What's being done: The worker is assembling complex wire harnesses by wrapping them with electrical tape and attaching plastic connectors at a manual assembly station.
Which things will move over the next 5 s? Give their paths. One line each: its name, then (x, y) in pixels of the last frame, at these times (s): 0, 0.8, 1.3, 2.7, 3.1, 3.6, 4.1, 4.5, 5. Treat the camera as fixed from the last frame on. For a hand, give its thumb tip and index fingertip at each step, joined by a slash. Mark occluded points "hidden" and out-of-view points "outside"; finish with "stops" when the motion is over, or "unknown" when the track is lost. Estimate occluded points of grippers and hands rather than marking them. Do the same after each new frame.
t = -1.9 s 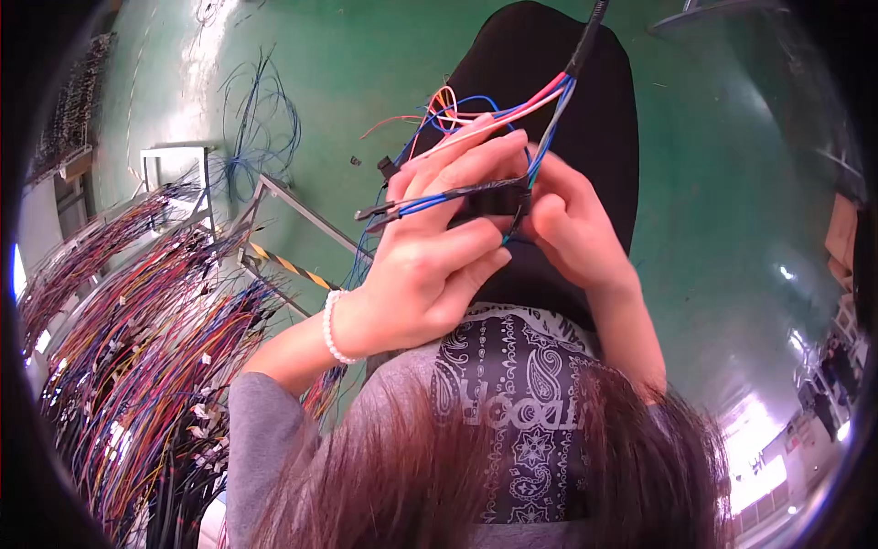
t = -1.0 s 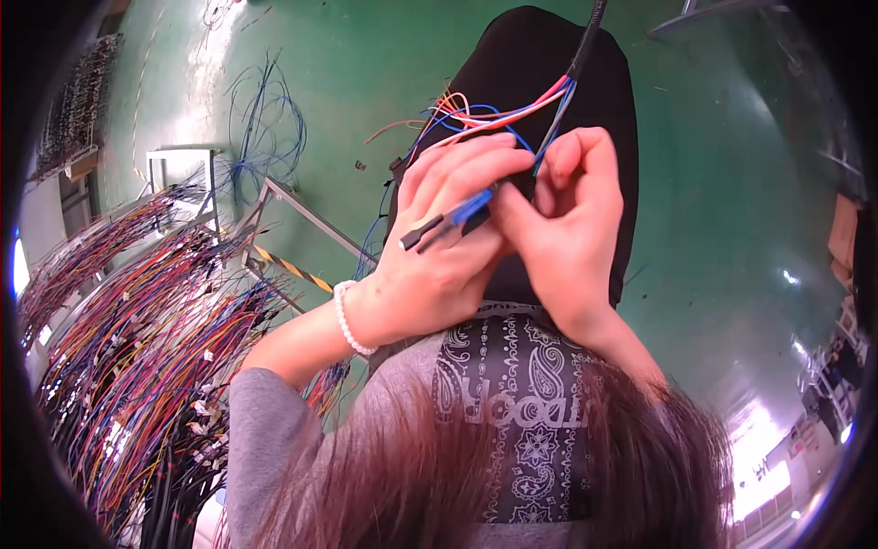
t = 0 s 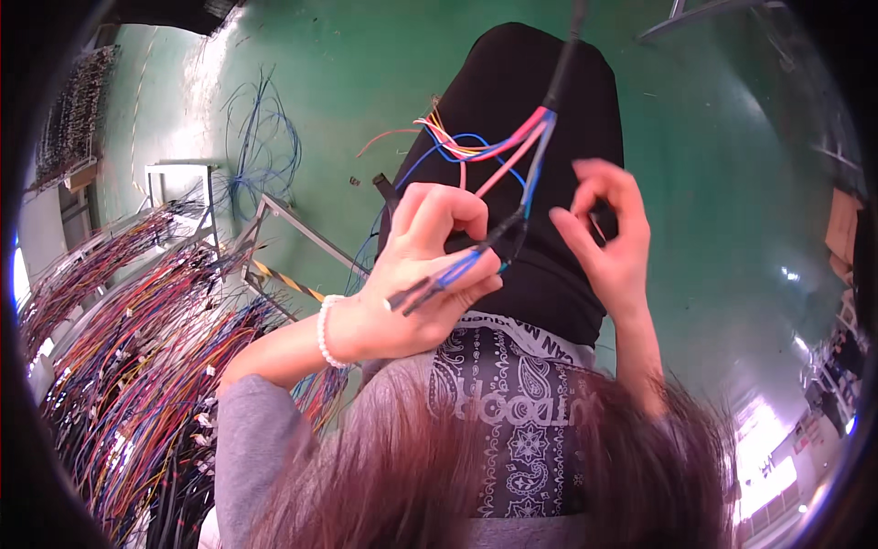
multicolored wire harness with black wrapping: (530, 192) (340, 37) outside hidden hidden hidden hidden hidden hidden
left hand: (486, 285)/(478, 274) (164, 15)/(218, 5) outside unknown
right hand: (563, 213)/(580, 201) (452, 126)/(454, 133) unknown

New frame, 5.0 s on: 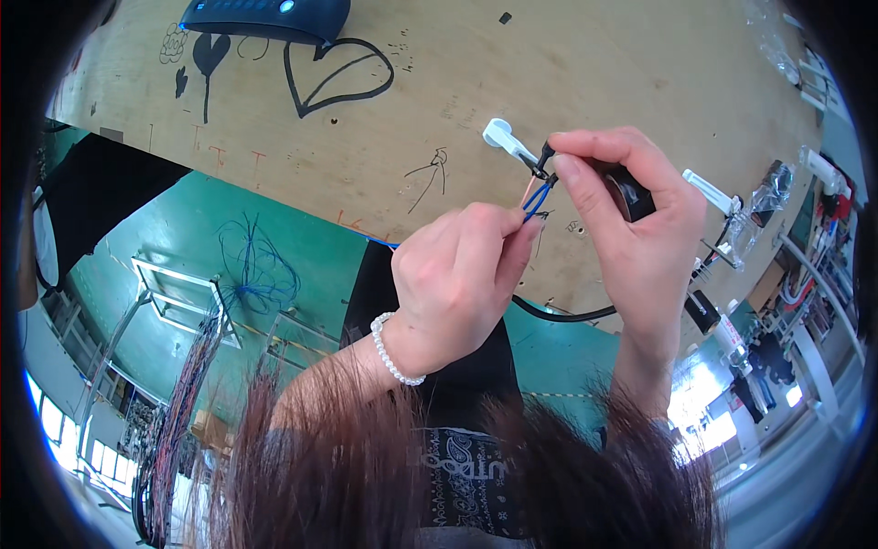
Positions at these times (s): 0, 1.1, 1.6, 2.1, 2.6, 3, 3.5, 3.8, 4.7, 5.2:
multicolored wire harness with black wrapping: (519, 226) (488, 239) (486, 225) (475, 242) (473, 245) (472, 247) (486, 229) (473, 246) (467, 264) (455, 280)
roll of black electrical tape: (628, 194) (560, 249) (536, 267) (528, 217) (528, 224) (540, 249) (482, 189) (486, 248) (464, 204) (457, 215)
left hand: (523, 223)/(507, 219) (506, 244)/(518, 227) (497, 240)/(506, 230) (503, 228)/(491, 209) (497, 227)/(489, 226) (492, 226)/(486, 221) (493, 231)/(500, 238) (479, 240)/(479, 239) (461, 276)/(472, 276) (451, 295)/(455, 277)
right hand: (574, 162)/(567, 148) (542, 277)/(594, 235) (518, 312)/(549, 284) (536, 232)/(529, 185) (542, 238)/(513, 177) (549, 271)/(511, 203) (513, 206)/(475, 177) (503, 274)/(517, 265) (514, 205)/(503, 174) (479, 215)/(491, 197)

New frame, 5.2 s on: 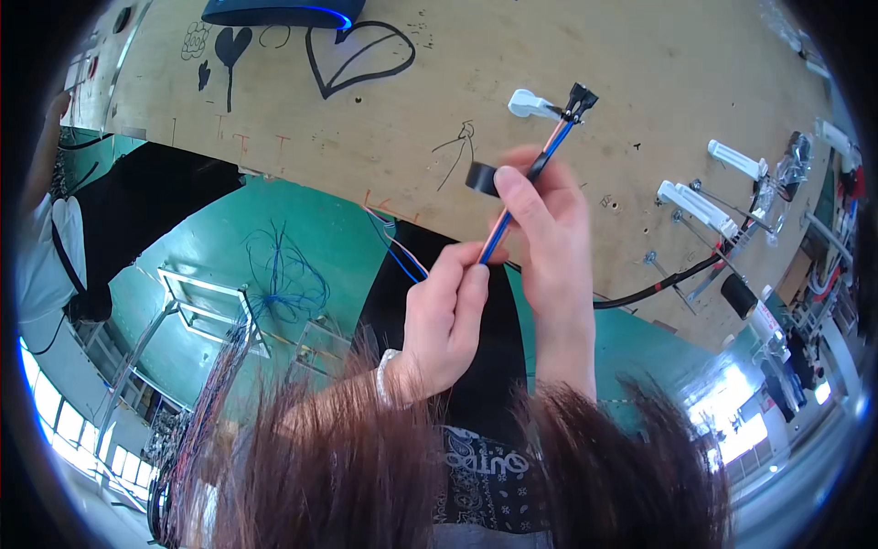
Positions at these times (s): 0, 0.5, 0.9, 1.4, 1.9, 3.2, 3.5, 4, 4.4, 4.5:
multicolored wire harness with black wrapping: (487, 254) (489, 267) (474, 259) (453, 286) (434, 305) (449, 334) (439, 341) (442, 351) stops
roll of black electrical tape: (486, 180) (485, 206) (474, 255) (464, 282) (497, 279) (450, 282) (478, 266) (452, 276) (444, 331) (440, 338)
left hand: (484, 270)/(487, 252) (479, 279)/(481, 267) (473, 285)/(473, 273) (444, 310)/(447, 299) (430, 324)/(435, 316) (442, 349)/(452, 336) (430, 364)/(438, 348) (433, 369)/(438, 358) stops
right hand: (509, 175)/(519, 161) (493, 198)/(497, 175) (489, 265)/(513, 237) (469, 287)/(483, 251) (489, 283)/(483, 264) (443, 292)/(466, 281) (493, 270)/(479, 252) (464, 270)/(462, 262) (444, 337)/(452, 330) (457, 334)/(456, 314)

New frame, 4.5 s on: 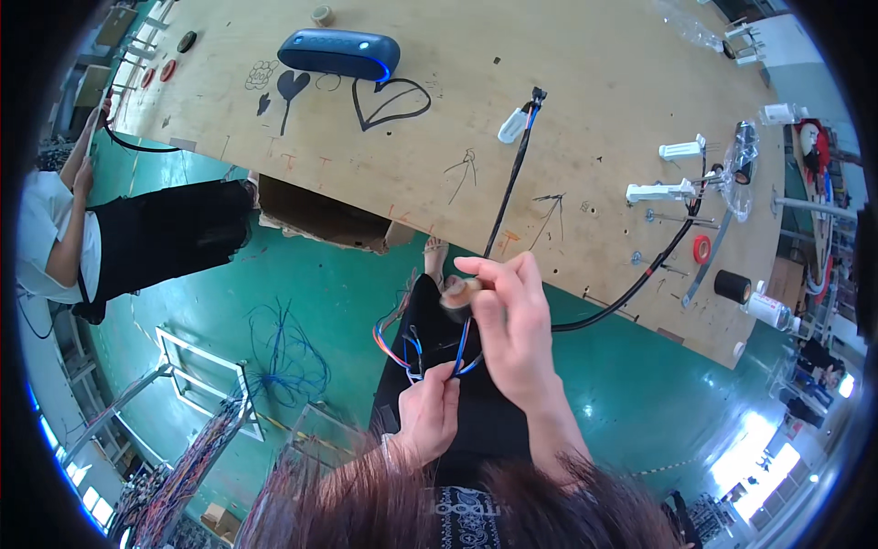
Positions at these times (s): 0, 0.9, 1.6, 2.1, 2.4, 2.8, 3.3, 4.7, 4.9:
multicolored wire harness with black wrapping: (458, 361) (454, 358) (445, 370) (436, 379) (447, 396) (451, 403) (464, 398) (459, 419) (456, 416)
roll of black electrical tape: (460, 299) (456, 294) (476, 334) (465, 313) (439, 335) (470, 385) (475, 360) (437, 389) (445, 381)
left hand: (455, 382)/(455, 365) (451, 379)/(456, 366) (439, 383)/(449, 375) (432, 396)/(436, 396) (444, 408)/(445, 404) (452, 410)/(453, 407) (463, 411)/(464, 406) (464, 431)/(452, 425) (461, 430)/(455, 426)
right hand: (475, 288)/(473, 277) (469, 283)/(462, 273) (479, 333)/(471, 333) (469, 312)/(450, 304) (449, 334)/(473, 317) (466, 388)/(475, 385) (496, 364)/(473, 365) (439, 402)/(461, 388) (463, 369)/(454, 364)

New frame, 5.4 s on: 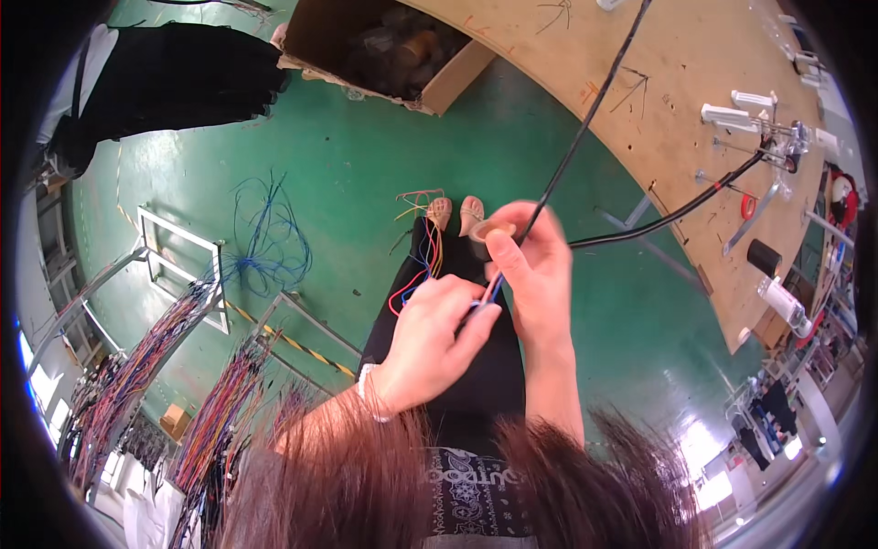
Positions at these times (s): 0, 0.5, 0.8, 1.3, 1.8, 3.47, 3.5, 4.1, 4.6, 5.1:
multicolored wire harness with black wrapping: (488, 291) (490, 294) (469, 305) (476, 289) (477, 302) (528, 288) (529, 289) (516, 295) (512, 287) (522, 291)
roll of black electrical tape: (491, 237) (482, 249) (494, 296) (484, 251) (496, 268) (520, 264) (516, 262) (493, 266) (510, 322) (549, 287)
left hand: (488, 310)/(481, 303) (488, 320)/(477, 305) (474, 317)/(466, 305) (468, 297)/(466, 323) (480, 308)/(478, 319) (517, 296)/(518, 302) (515, 296)/(515, 302) (501, 303)/(496, 312) (495, 304)/(495, 301) (505, 302)/(508, 296)
right hand: (507, 231)/(510, 211) (508, 249)/(500, 227) (489, 312)/(509, 305) (506, 252)/(487, 226) (489, 262)/(517, 248) (568, 279)/(526, 244) (561, 283)/(520, 248) (538, 263)/(523, 242) (533, 311)/(520, 310) (578, 273)/(549, 281)

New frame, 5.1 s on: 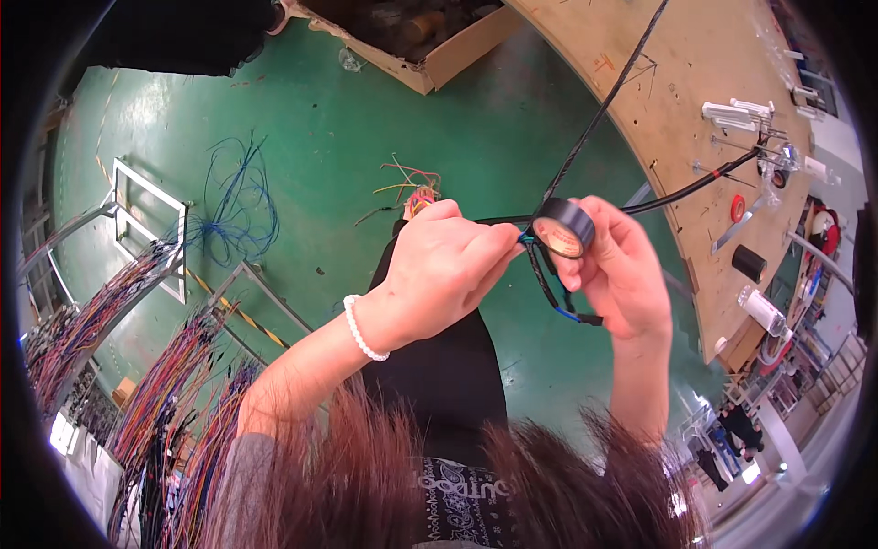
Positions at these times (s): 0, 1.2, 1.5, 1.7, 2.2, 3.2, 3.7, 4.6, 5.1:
multicolored wire harness with black wrapping: (527, 236) (561, 256) (562, 257) (554, 245) (534, 227) (521, 241) (531, 233) (524, 238) (541, 248)
roll of black electrical tape: (562, 228) (543, 228) (543, 231) (529, 225) (510, 216) (522, 282) (509, 203) (496, 222) (543, 276)
left hand: (504, 250)/(511, 240) (545, 253)/(560, 265) (524, 241)/(570, 256) (542, 258)/(565, 252) (534, 245)/(536, 250) (511, 282)/(503, 269) (518, 237)/(508, 282) (512, 246)/(508, 282) (492, 232)/(516, 268)
right hand: (599, 211)/(562, 224) (609, 241)/(590, 224) (564, 281)/(573, 232) (614, 191)/(588, 195) (533, 144)/(542, 161) (488, 301)/(519, 285) (555, 220)/(543, 176) (583, 283)/(581, 257) (544, 295)/(546, 294)

